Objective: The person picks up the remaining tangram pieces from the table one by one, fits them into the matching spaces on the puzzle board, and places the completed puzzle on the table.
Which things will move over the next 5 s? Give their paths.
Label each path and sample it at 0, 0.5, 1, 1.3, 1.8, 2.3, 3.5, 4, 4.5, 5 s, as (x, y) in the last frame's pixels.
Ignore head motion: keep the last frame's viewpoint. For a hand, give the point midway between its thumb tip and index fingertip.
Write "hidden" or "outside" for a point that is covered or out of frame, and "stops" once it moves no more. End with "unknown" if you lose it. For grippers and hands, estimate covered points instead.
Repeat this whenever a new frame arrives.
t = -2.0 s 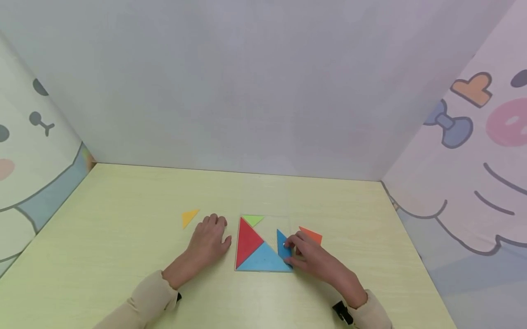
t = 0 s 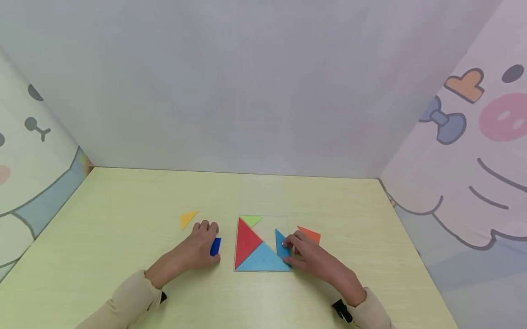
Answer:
dark blue square tangram piece: (213, 245) (213, 245) (216, 242) (219, 240) (226, 236) (234, 231) (254, 228) (259, 227) (264, 226) (268, 229)
left hand: (217, 249) (217, 250) (220, 247) (224, 244) (231, 240) (240, 235) (259, 231) (264, 230) (270, 229) (273, 232)

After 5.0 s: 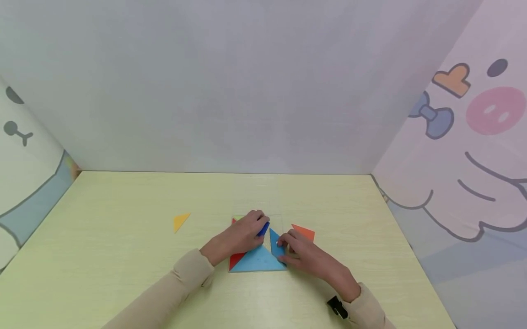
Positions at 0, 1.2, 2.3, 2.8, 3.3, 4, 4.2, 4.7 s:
left hand: (267, 232) (265, 232) (265, 234) (263, 230) (249, 223) (236, 220) (233, 218) (223, 215)

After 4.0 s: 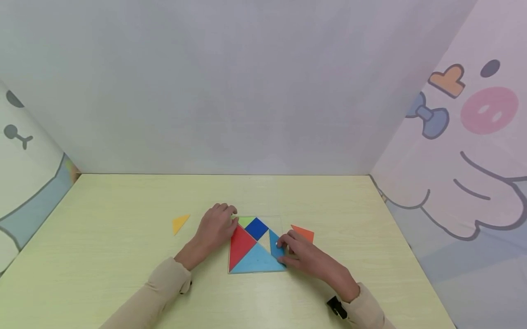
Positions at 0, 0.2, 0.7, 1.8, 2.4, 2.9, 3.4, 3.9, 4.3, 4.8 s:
left hand: (235, 220) (232, 218) (223, 215) (202, 216) (193, 216) (186, 216) (183, 219) stops

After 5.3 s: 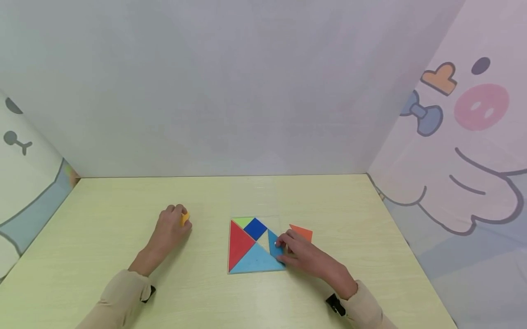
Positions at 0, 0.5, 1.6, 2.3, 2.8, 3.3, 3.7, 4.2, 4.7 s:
small yellow triangle tangram piece: (184, 218) (193, 221) (220, 221) (236, 224) (244, 226) (252, 227) (255, 228) (262, 230) (265, 232)
left hand: (182, 222) (192, 223) (221, 223) (239, 227) (248, 228) (256, 229) (259, 231) (267, 232) (268, 234)

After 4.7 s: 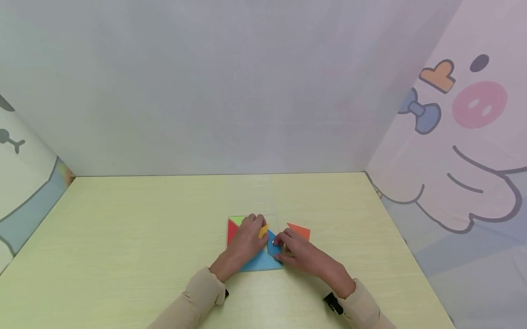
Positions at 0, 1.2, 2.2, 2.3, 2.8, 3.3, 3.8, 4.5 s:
left hand: (266, 234) (266, 237) (264, 243) (265, 243) (260, 243) (253, 249) (244, 255) (243, 257)
right hand: (276, 255) (277, 256) (277, 256) (276, 256) (276, 256) (284, 248) (296, 236) (301, 237)

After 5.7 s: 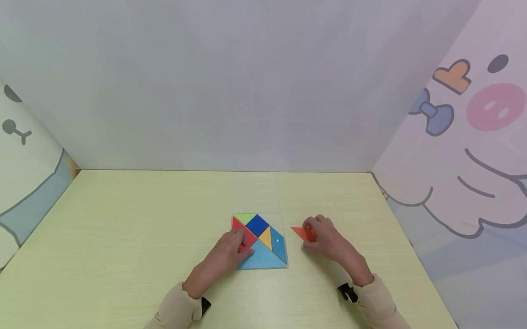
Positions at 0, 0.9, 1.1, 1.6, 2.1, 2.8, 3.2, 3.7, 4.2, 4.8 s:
orange triangle tangram piece: (306, 234) (301, 233) (300, 232) (295, 228) (286, 220) (278, 217) (272, 216) (267, 216) (264, 217) (262, 217)
right hand: (306, 239) (306, 238) (305, 237) (302, 232) (295, 227) (287, 222) (280, 222) (275, 222) stops

